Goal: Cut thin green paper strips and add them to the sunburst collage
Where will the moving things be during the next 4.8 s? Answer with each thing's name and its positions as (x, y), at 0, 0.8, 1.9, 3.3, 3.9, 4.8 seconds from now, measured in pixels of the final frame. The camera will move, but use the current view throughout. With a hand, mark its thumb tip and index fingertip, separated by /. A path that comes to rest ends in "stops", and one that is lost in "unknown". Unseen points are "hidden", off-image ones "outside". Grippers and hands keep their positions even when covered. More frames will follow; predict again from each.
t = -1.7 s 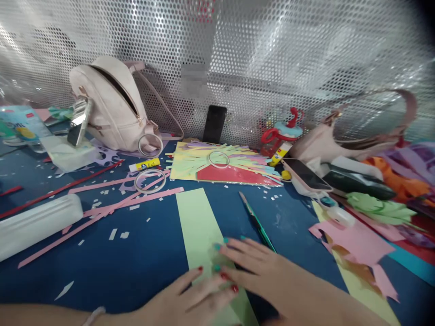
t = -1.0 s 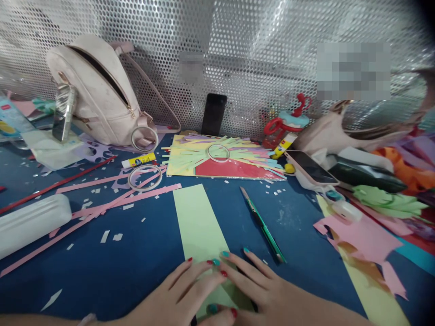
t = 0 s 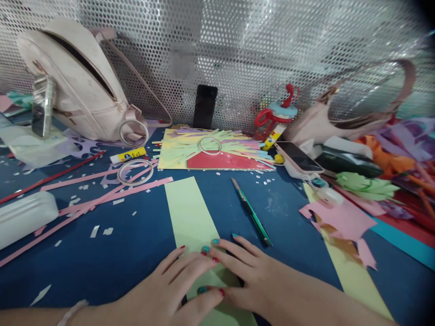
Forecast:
light green paper sheet: (196, 237) (197, 239) (221, 218) (242, 227) (265, 232) (260, 230)
left hand: outside/(222, 290) outside/(220, 286) outside (193, 264)/(213, 269) (193, 290)/(224, 291) outside/(209, 305)
right hand: (245, 321)/(210, 299) outside/(212, 292) (270, 205)/(260, 206) (235, 257)/(237, 263) (244, 269)/(248, 283) (233, 265)/(248, 277)

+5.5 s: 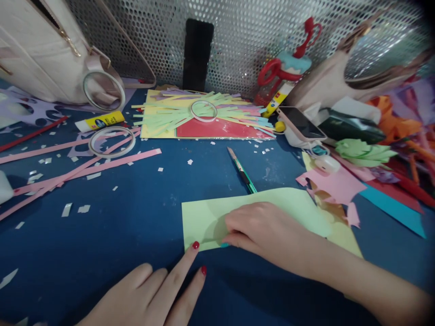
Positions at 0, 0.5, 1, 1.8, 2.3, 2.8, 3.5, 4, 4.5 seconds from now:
light green paper sheet: (251, 199) (250, 200) (249, 200) (249, 200) (253, 199) (216, 216) (251, 216) (199, 210) (201, 211)
right hand: (223, 236)/(241, 240) (223, 234)/(240, 241) (224, 234)/(240, 241) (225, 233)/(242, 241) (209, 241)/(231, 244) (209, 246)/(235, 235) (253, 233)/(270, 230) (200, 234)/(205, 243) (208, 231)/(224, 235)

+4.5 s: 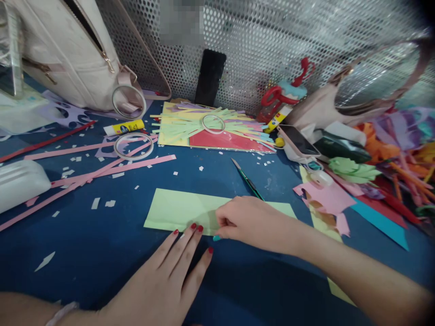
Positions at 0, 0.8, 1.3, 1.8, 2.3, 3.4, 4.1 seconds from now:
light green paper sheet: (213, 212) (220, 216) (202, 210) (201, 210) (201, 211) (199, 212) (240, 227)
left hand: (212, 312)/(208, 251) (215, 321)/(209, 252) (210, 317)/(213, 258) (209, 322)/(212, 259) (215, 313)/(213, 254) (199, 303)/(211, 257) (218, 317)/(233, 288)
right hand: (218, 231)/(233, 234) (257, 233)/(268, 240) (231, 237)/(240, 249) (234, 235)/(245, 245) (237, 234)/(246, 241) (282, 252)/(274, 256) (283, 175)/(288, 170)

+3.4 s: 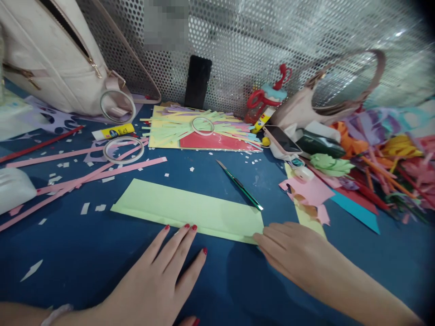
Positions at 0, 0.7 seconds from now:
light green paper sheet: (190, 211) (227, 220)
left hand: (192, 298)/(202, 253) (206, 305)/(221, 277)
right hand: (268, 242)/(260, 246) (265, 171)/(268, 165)

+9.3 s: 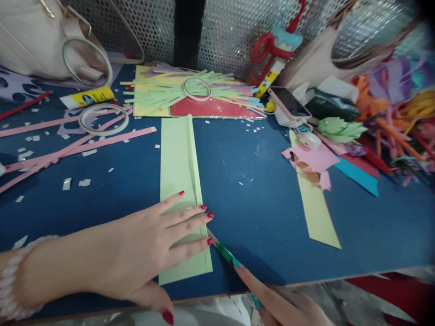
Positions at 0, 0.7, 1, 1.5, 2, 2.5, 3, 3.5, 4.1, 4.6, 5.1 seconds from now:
green craft knife: hidden hidden (224, 239) (223, 228) (221, 219) (220, 218) (217, 206) (213, 184) (212, 173) (208, 166) (206, 148)
left hand: (180, 317)/(209, 244) (180, 314)/(213, 243) (180, 316)/(213, 243) (180, 316)/(214, 242) (175, 319)/(214, 243) (179, 222)/(202, 186) (172, 229)/(204, 194) (172, 230)/(203, 194) (178, 214)/(204, 178) (174, 181)/(197, 152) (173, 179)/(196, 153)

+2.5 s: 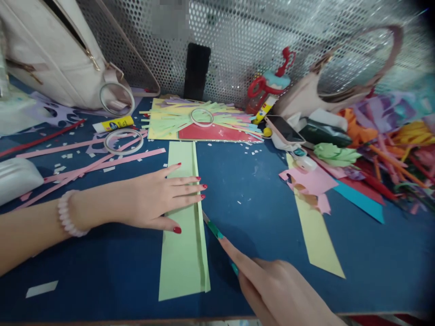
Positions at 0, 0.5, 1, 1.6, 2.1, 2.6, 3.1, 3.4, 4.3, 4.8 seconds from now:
green craft knife: (219, 235) (217, 223) (214, 201) (213, 191) (209, 184) (208, 168) (206, 156) (211, 154) (217, 157) (216, 159)
thin green paper strip: hidden hidden hidden hidden hidden hidden hidden (207, 206) (207, 206) (222, 124)
left hand: (181, 236)/(203, 203) (174, 243)/(204, 211) (174, 243)/(203, 211) (180, 228)/(205, 195) (178, 197)/(200, 171) (177, 195)/(199, 172) (178, 192)/(198, 172) (180, 186)/(195, 173) (173, 148)/(173, 154) (175, 143)/(177, 145)
right hand: (251, 272)/(219, 238) (246, 254)/(217, 225) (236, 220)/(213, 201) (230, 204)/(211, 188) (230, 200)/(211, 185) (222, 178)/(208, 167) (217, 163)/(205, 155) (222, 162)/(211, 152) (218, 167)/(215, 149) (221, 120)/(219, 138)

